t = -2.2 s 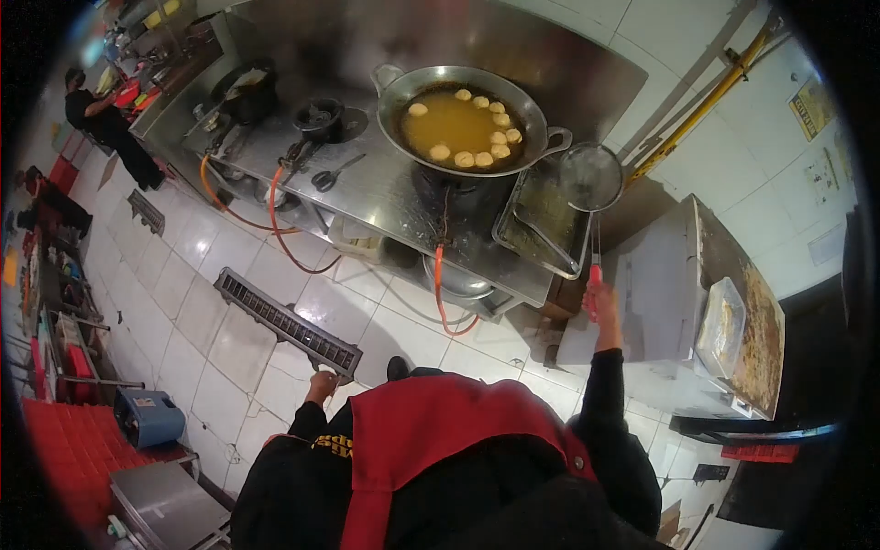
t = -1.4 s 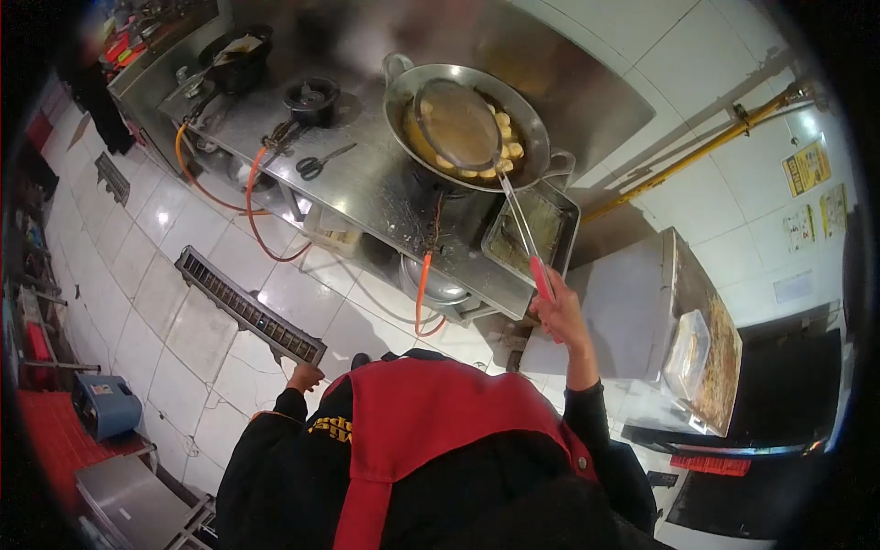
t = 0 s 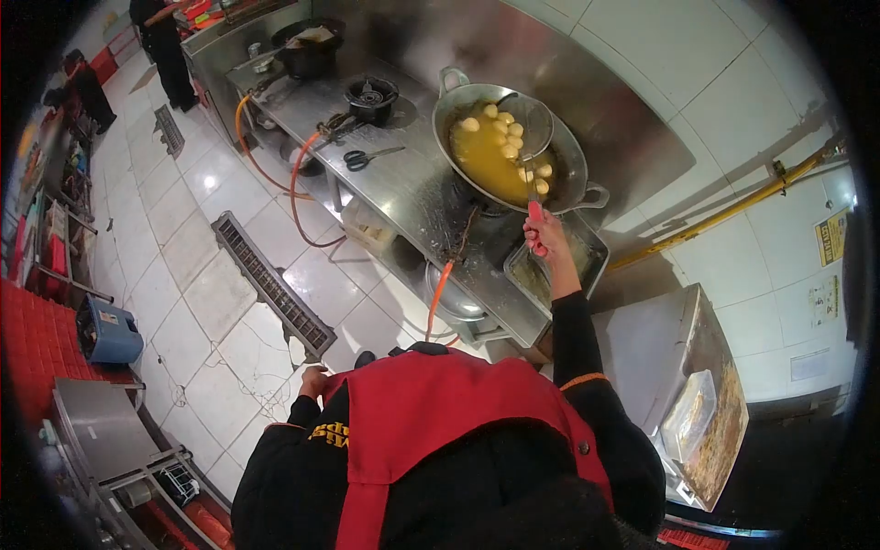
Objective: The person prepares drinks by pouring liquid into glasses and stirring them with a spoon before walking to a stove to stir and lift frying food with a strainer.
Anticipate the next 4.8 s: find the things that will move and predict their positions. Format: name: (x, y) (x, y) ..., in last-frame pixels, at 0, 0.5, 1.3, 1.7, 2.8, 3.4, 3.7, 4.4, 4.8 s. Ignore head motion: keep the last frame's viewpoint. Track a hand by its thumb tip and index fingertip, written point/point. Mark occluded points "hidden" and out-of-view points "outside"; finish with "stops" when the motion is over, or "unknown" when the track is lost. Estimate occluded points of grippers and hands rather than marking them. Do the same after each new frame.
wire mesh strainer with red handle: (525, 143) (504, 127) (510, 156) (542, 145) (521, 141) (504, 118) (559, 130) (531, 163) (512, 137)
left hand: (330, 375)/(328, 370) (322, 368)/(323, 371) (335, 367)/(328, 362) (326, 367)/(324, 366) (329, 382)/(317, 384) (321, 369)/(316, 372) (320, 365)/(318, 367) stops
right hand: (528, 219)/(532, 217) (524, 246)/(533, 218) (534, 281)/(543, 250) (551, 251)/(561, 228) (520, 211)/(521, 207) (523, 247)/(535, 210) (553, 247)/(567, 215) (541, 240)/(541, 232) (527, 243)/(533, 218)

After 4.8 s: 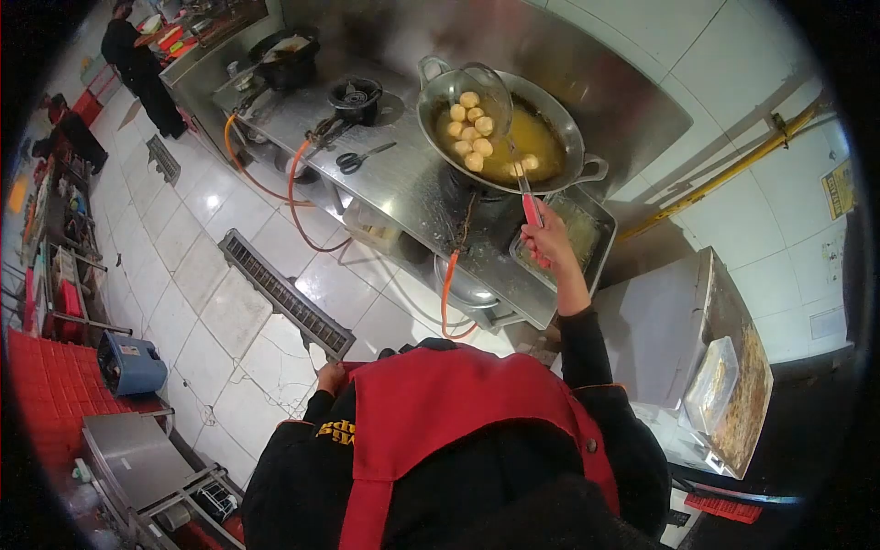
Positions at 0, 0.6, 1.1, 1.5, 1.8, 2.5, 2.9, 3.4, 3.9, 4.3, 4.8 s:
wire mesh strainer with red handle: (496, 120) (481, 130) (515, 137) (571, 121) (545, 138) (498, 117) (493, 102) (573, 146) (511, 143) (497, 123) (493, 118)
right hand: (525, 227)/(529, 200) (547, 272)/(550, 229) (547, 251)/(554, 220) (572, 221)/(585, 195) (549, 215)/(551, 201) (517, 208)/(519, 188) (533, 230)/(539, 195) (576, 229)/(582, 209) (537, 226)/(534, 214) (528, 232)/(531, 205) (548, 268)/(551, 223)

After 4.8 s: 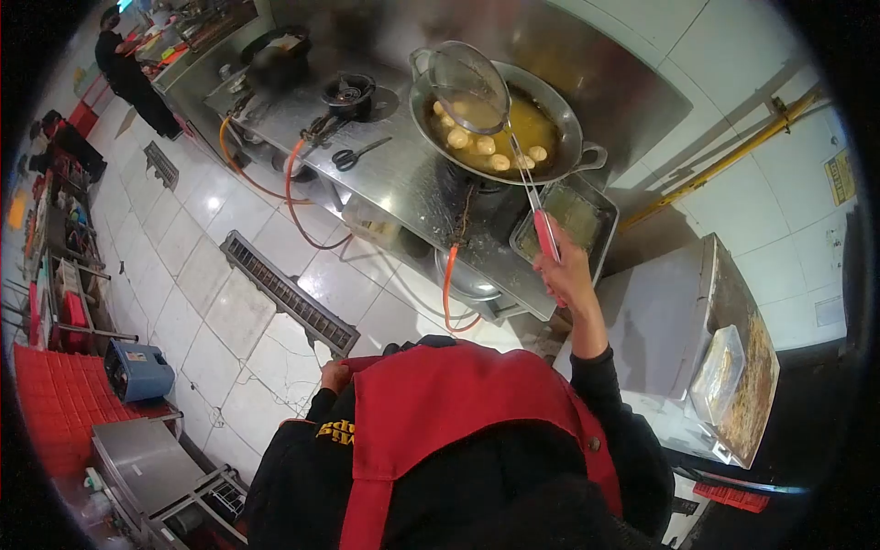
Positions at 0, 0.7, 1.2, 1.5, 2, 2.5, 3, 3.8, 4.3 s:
wire mesh strainer with red handle: (484, 109) (527, 124) (562, 133) (523, 124) (490, 105) (478, 100) (554, 107) (504, 134) (482, 112)
left hand: (346, 367)/(347, 370) (347, 366)/(345, 371) (341, 373)/(339, 379) stops
right hand: (547, 261)/(548, 215) (554, 240)/(562, 208) (562, 216)/(567, 200) (528, 195)/(529, 188) (505, 189)/(504, 175) (511, 226)/(517, 189) (555, 233)/(569, 198) (519, 211)/(517, 200) (510, 227)/(518, 195)

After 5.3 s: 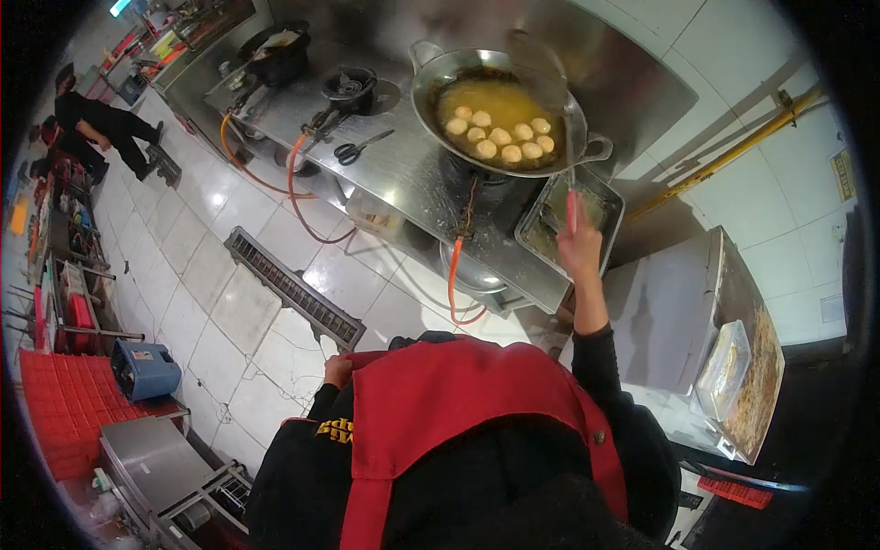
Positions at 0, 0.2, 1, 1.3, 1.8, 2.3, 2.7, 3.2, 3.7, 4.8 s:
wire mesh strainer with red handle: (551, 95) (582, 120) (498, 111) (488, 103) (489, 103) (503, 128) (557, 107) (552, 123) (502, 99) (585, 112)
right hand: (569, 232)/(578, 191) (580, 220)/(591, 194) (524, 211)/(525, 187) (528, 231)/(532, 192) (548, 257)/(552, 212) (549, 255)/(552, 217) (570, 226)/(581, 192) (545, 200)/(549, 186) (513, 176)/(514, 165) (585, 212)/(596, 181)

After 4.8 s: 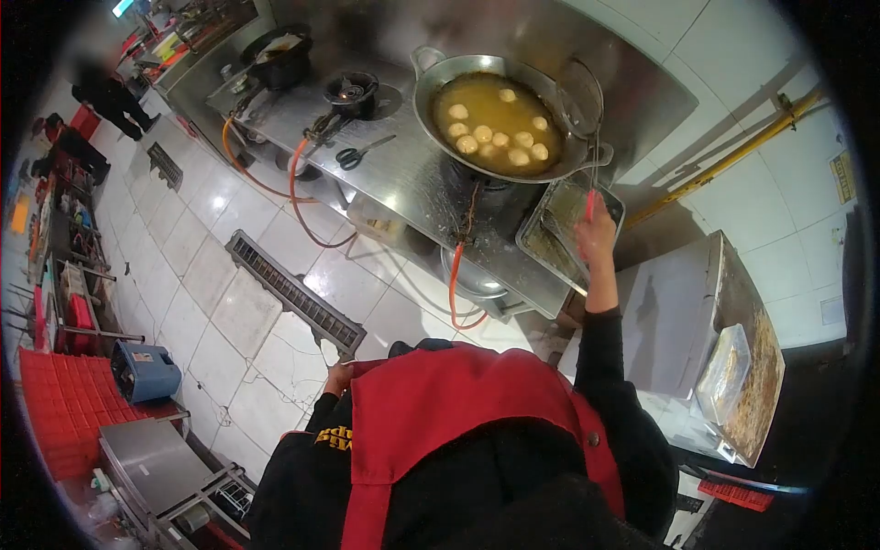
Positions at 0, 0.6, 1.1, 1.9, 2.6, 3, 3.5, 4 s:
wire mesh strainer with red handle: (586, 118) (520, 139) (491, 100) (493, 117) (569, 125) (524, 123) (496, 102) (495, 93)
right hand: (586, 218)/(597, 187) (548, 215)/(546, 200) (532, 224)/(535, 188) (543, 228)/(545, 193) (575, 210)/(582, 187) (536, 200)/(535, 188) (522, 208)/(527, 179) (546, 233)/(548, 195)

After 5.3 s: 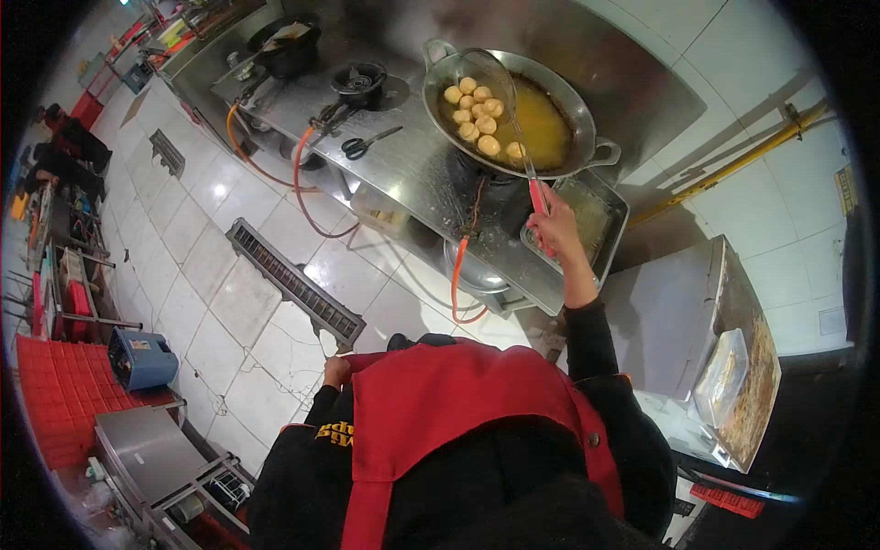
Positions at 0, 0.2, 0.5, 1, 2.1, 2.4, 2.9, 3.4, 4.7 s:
wire mesh strainer with red handle: (498, 106) (494, 105) (497, 108) (500, 132) (562, 120) (530, 107) (493, 76) (589, 119) (497, 99)
right hand: (535, 219)/(538, 186) (542, 227)/(543, 189) (559, 247)/(558, 202) (578, 271)/(576, 227) (568, 201)/(572, 183) (544, 182)/(544, 165) (540, 194)/(543, 157) (593, 210)/(601, 180) (561, 241)/(562, 199)

